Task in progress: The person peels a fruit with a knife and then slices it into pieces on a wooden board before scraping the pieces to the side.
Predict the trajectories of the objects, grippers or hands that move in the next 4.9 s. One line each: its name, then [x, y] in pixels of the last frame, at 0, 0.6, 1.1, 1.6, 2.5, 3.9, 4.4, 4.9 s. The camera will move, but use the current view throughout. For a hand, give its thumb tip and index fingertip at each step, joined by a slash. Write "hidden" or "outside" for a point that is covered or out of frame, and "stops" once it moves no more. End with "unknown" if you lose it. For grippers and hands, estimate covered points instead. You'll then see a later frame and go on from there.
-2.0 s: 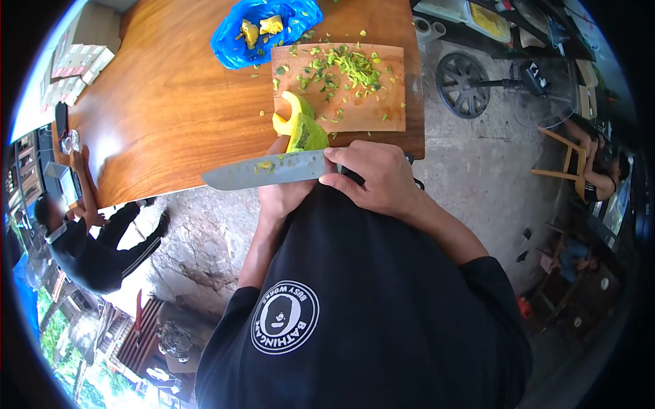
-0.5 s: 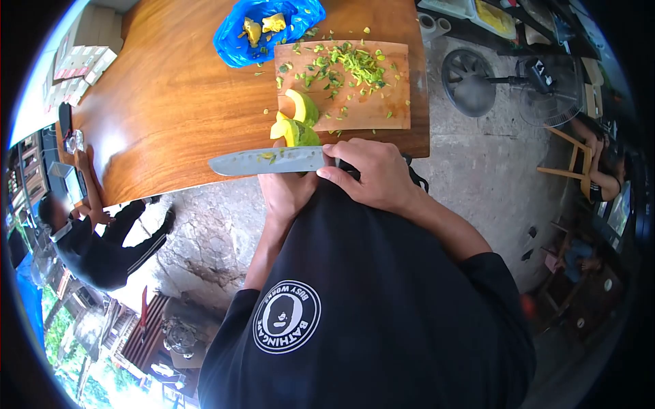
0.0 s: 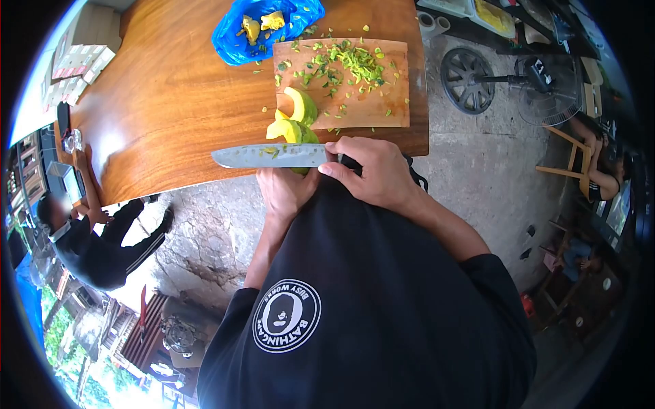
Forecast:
large kitchen knife with black handle: [302, 155] [302, 163] [302, 169] [319, 148] [349, 128] [316, 177] [368, 109] [313, 168]
peeled yellow-green fruit wedge: [295, 144] [295, 145] [301, 150] [299, 159] [308, 163] [321, 153] [315, 164] [314, 146]
left hand: [318, 159]/[300, 151] [314, 164]/[298, 147] [319, 169]/[302, 151] [315, 171]/[300, 150] [318, 184]/[299, 166] [334, 181]/[327, 155] [325, 193]/[321, 169] [327, 175]/[317, 151]
right hand: [325, 167]/[336, 157] [330, 172]/[336, 154] [328, 181]/[333, 159] [350, 156]/[356, 140] [367, 143]/[374, 141] [342, 190]/[344, 163] [385, 124]/[394, 114] [339, 183]/[344, 158]

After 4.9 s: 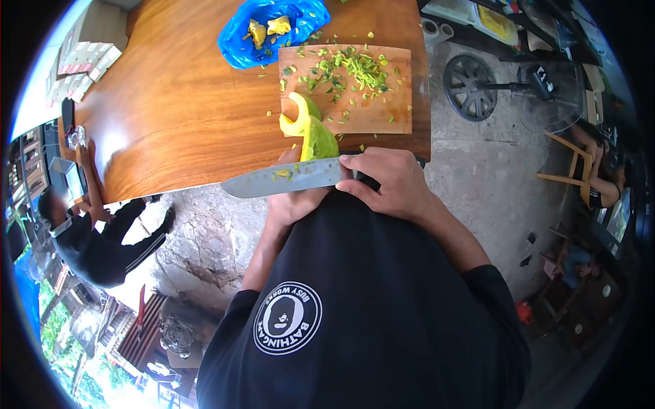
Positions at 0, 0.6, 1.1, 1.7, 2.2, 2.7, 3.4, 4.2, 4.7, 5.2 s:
large kitchen knife with black handle: [316, 173] [355, 121] [310, 174] [352, 124] [306, 174] [357, 108] [309, 189] [354, 107] [368, 86] [370, 83]
peeled yellow-green fruit wedge: [317, 151] [311, 162] [311, 156] [290, 164] [296, 163] [269, 178] [298, 176] [290, 178] [261, 147] [256, 140]
left hand: [330, 180]/[320, 156] [330, 181]/[315, 164] [323, 184]/[316, 167] [314, 185]/[301, 165] [311, 188]/[299, 155] [307, 190]/[297, 159] [300, 211]/[305, 167] [281, 204]/[303, 163] [253, 147]/[272, 124] [243, 137]/[259, 122]
right hand: [342, 188]/[347, 163] [375, 136]/[384, 127] [335, 183]/[341, 166] [376, 139]/[381, 135] [334, 187]/[338, 166] [370, 126]/[377, 121] [335, 195]/[337, 173] [380, 125]/[384, 119] [388, 116]/[386, 119] [391, 111]/[387, 111]

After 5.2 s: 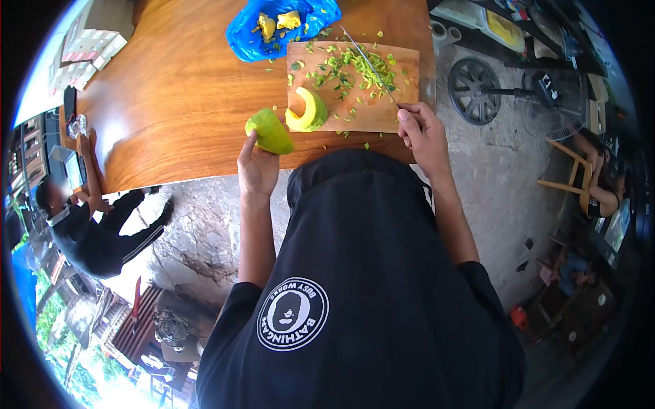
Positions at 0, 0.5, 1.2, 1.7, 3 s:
large kitchen knife with black handle: [381, 82] [377, 83] [381, 84] [385, 89] [381, 100]
peeled yellow-green fruit wedge: [269, 132] [236, 109] stops
curved yellow-green fruit wedge: [309, 110] [309, 110] [311, 109] [271, 103] [242, 107]
left hand: [250, 130]/[267, 115] [254, 116]/[239, 114] [319, 119]/[297, 93] [280, 108]/[257, 86] [273, 114]/[278, 106]

